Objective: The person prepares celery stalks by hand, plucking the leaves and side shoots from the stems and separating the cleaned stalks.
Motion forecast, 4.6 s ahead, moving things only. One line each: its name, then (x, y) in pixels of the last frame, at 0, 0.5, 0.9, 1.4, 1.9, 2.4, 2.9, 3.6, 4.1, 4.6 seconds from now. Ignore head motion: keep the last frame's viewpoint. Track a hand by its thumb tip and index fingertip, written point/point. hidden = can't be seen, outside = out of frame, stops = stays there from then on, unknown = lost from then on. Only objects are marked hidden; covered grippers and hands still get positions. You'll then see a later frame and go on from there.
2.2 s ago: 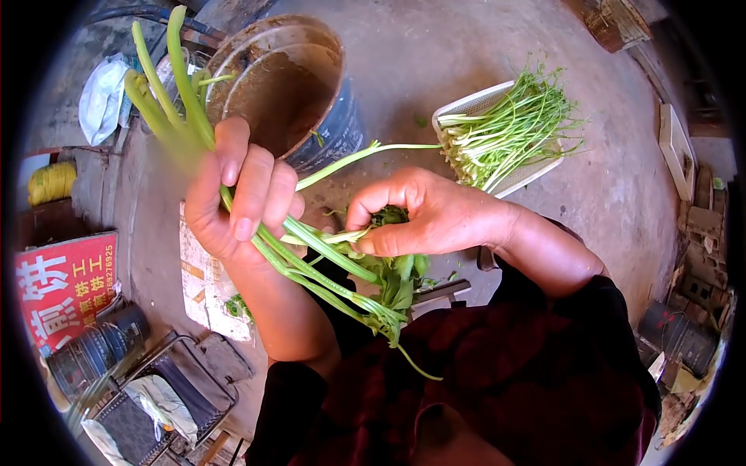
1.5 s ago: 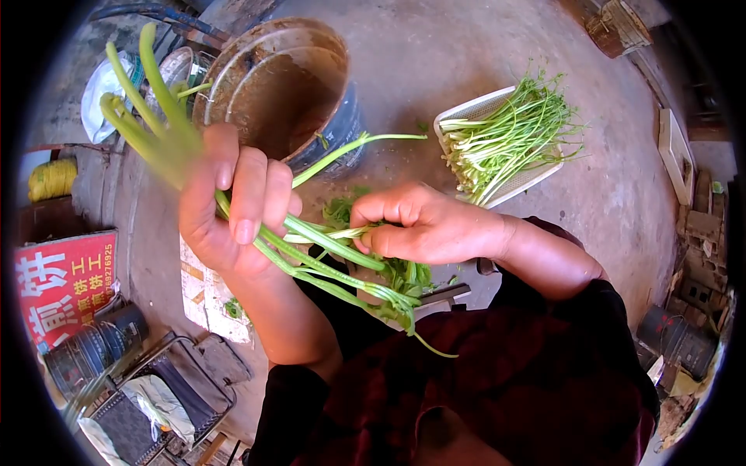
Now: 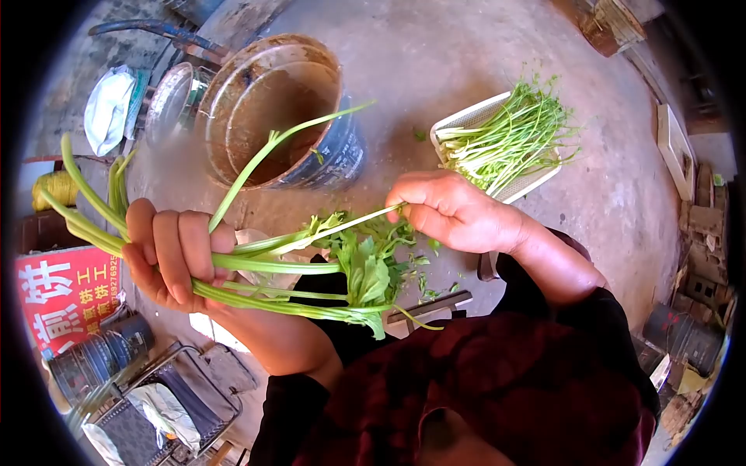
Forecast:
bunch of celery stalks: (210, 259) (191, 280) (214, 244) (214, 240) (209, 235) (212, 230) (190, 248) (210, 226) (201, 230) (190, 239)
handful of celery leaves: hidden (446, 189) (416, 205) (419, 237) (383, 225) (385, 206) (431, 161) (392, 198) (378, 225) (406, 222)
left hand: (123, 249)/(149, 261) (104, 293)/(128, 293) (136, 220)/(159, 232) (167, 200)/(182, 204) (198, 185)/(205, 194) (220, 180)/(225, 191) (143, 218)/(163, 222) (170, 184)/(184, 193) (159, 192)/(177, 200) (128, 217)/(143, 224)
right hand: (415, 213)/(400, 216) (418, 158)/(414, 166) (381, 245)/(369, 214) (368, 234)/(367, 239) (365, 245)/(351, 230) (382, 203)/(371, 193) (419, 136)/(413, 143) (358, 219)/(351, 203) (353, 216)/(348, 214) (380, 210)/(371, 210)

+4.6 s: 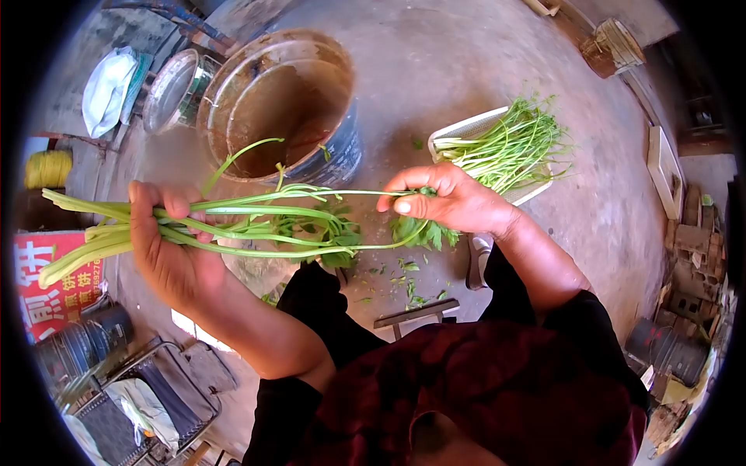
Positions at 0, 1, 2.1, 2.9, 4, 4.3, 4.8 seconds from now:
bunch of celery stalks: (198, 221) (156, 222) (111, 290) (210, 195) (177, 206) (192, 214) (217, 236)
handful of celery leaves: (425, 219) (407, 264) (222, 330) hidden hidden hidden hidden
left hand: (132, 190)/(148, 200) (136, 200)/(153, 237) (97, 287)/(104, 290) (137, 201)/(153, 195) (144, 180)/(169, 174) (153, 182)/(176, 196) (165, 187)/(195, 209)
right hand: (397, 207)/(386, 207) (340, 212)/(338, 211) (249, 294)/(256, 294) (385, 173)/(396, 163) (323, 236)/(322, 246) (352, 261)/(356, 280) (488, 126)/(470, 147)

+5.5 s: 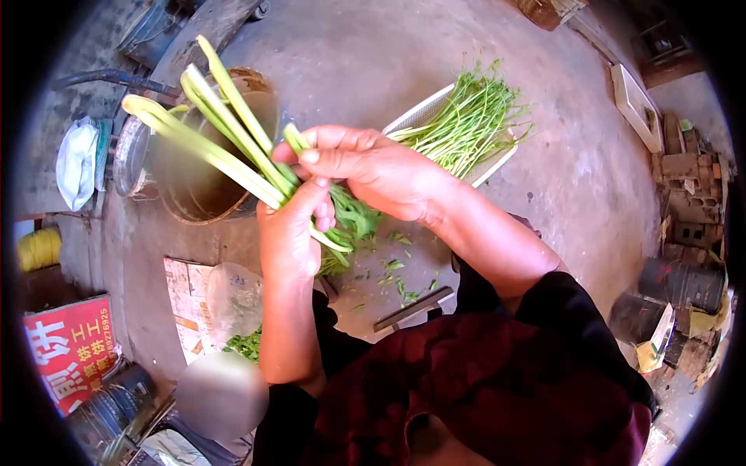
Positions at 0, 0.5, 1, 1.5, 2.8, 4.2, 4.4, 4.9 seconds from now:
bunch of celery stalks: (262, 175) (254, 177) (256, 175) (189, 215) (225, 208) (234, 242) (236, 240) (229, 234)
handful of celery leaves: hidden hidden hidden (385, 147) hidden (369, 190) (348, 220) (363, 228)
left hand: (322, 176)/(310, 161) (297, 178)/(293, 171) (309, 180)/(302, 176) (213, 189)/(214, 188) (260, 189)/(272, 188) (193, 213)/(204, 227) (206, 206)/(215, 221) (184, 198)/(194, 209)
right hand: (306, 146)/(284, 156) (332, 212)/(323, 185) (343, 193)/(340, 187) (383, 122)/(375, 133) (294, 201)/(290, 212) (337, 192)/(341, 192) (324, 243)/(309, 230) (342, 244)/(339, 242)

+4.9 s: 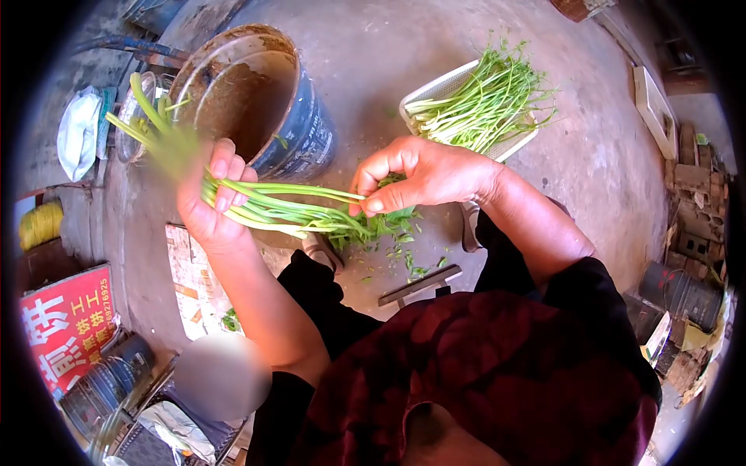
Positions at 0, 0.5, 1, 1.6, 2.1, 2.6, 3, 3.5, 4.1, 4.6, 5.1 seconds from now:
bunch of celery stalks: (239, 198) (238, 188) (238, 178) (220, 173) (219, 179) (213, 192) (206, 197) (216, 187) (230, 185) (226, 189) (229, 193)
handful of celery leaves: (394, 198) (398, 215) (397, 176) (443, 154) (367, 159) (379, 197) (363, 196) (401, 162) (379, 181) (387, 228) (372, 254)
left hand: (189, 155)/(199, 169) (178, 153)/(185, 149) (181, 151)/(185, 148) (139, 185)/(139, 162) (146, 179)/(150, 174) (136, 197)/(141, 189) (132, 201)/(137, 194) (133, 198)/(140, 188) (137, 194)/(136, 196) (141, 193)/(138, 197) (148, 184)/(150, 186)
right hand: (371, 214)/(365, 211) (370, 186)/(366, 203) (367, 147)/(356, 158) (399, 125)/(393, 137) (337, 176)/(334, 169) (344, 191)/(341, 200) (350, 179)/(347, 185) (390, 127)/(381, 134) (343, 192)/(332, 185) (343, 242)/(319, 241) (336, 271)/(328, 266)

